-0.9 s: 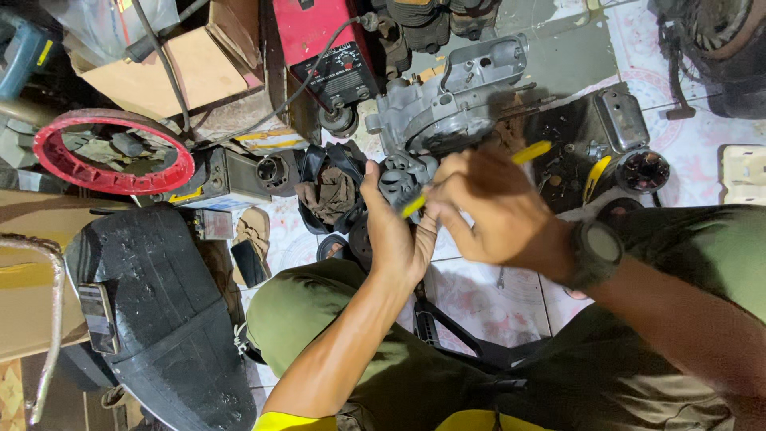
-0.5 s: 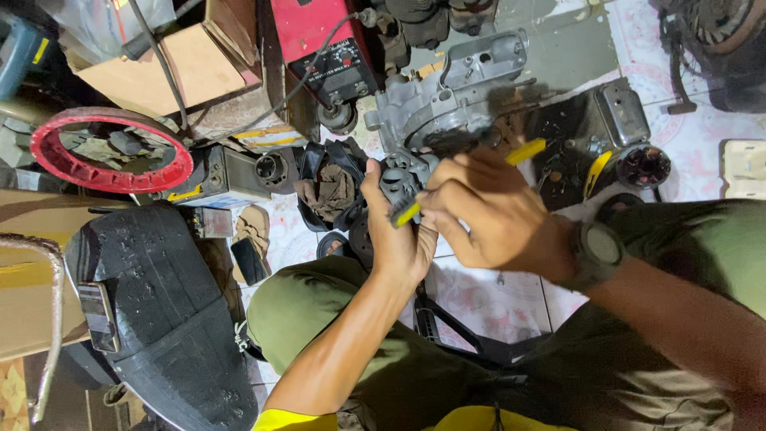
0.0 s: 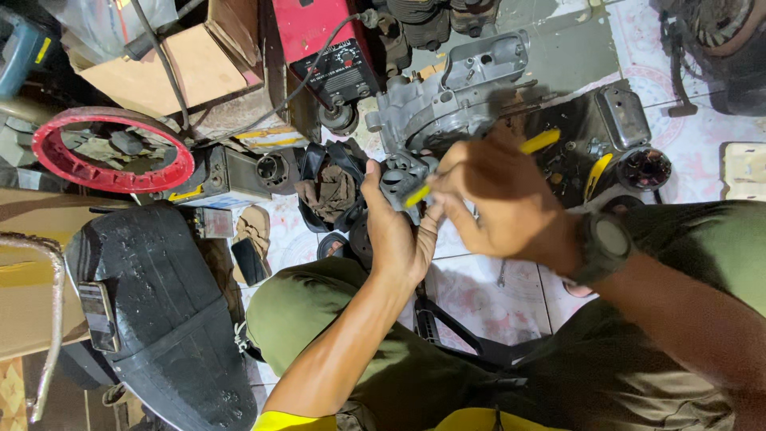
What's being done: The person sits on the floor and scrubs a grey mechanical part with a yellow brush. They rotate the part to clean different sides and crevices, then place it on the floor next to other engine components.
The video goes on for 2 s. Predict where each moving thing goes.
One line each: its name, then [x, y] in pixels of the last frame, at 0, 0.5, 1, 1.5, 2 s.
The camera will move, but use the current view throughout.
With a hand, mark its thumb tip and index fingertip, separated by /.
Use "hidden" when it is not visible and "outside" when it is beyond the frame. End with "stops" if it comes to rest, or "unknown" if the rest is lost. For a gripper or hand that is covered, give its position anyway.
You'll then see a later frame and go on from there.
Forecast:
yellow brush: [481, 169] [477, 178] [477, 175] [485, 167] [472, 184]
right hand: [434, 192]/[439, 193] [434, 204]/[437, 205] [435, 200]/[441, 201] [438, 194]/[453, 197] [428, 212]/[439, 214]

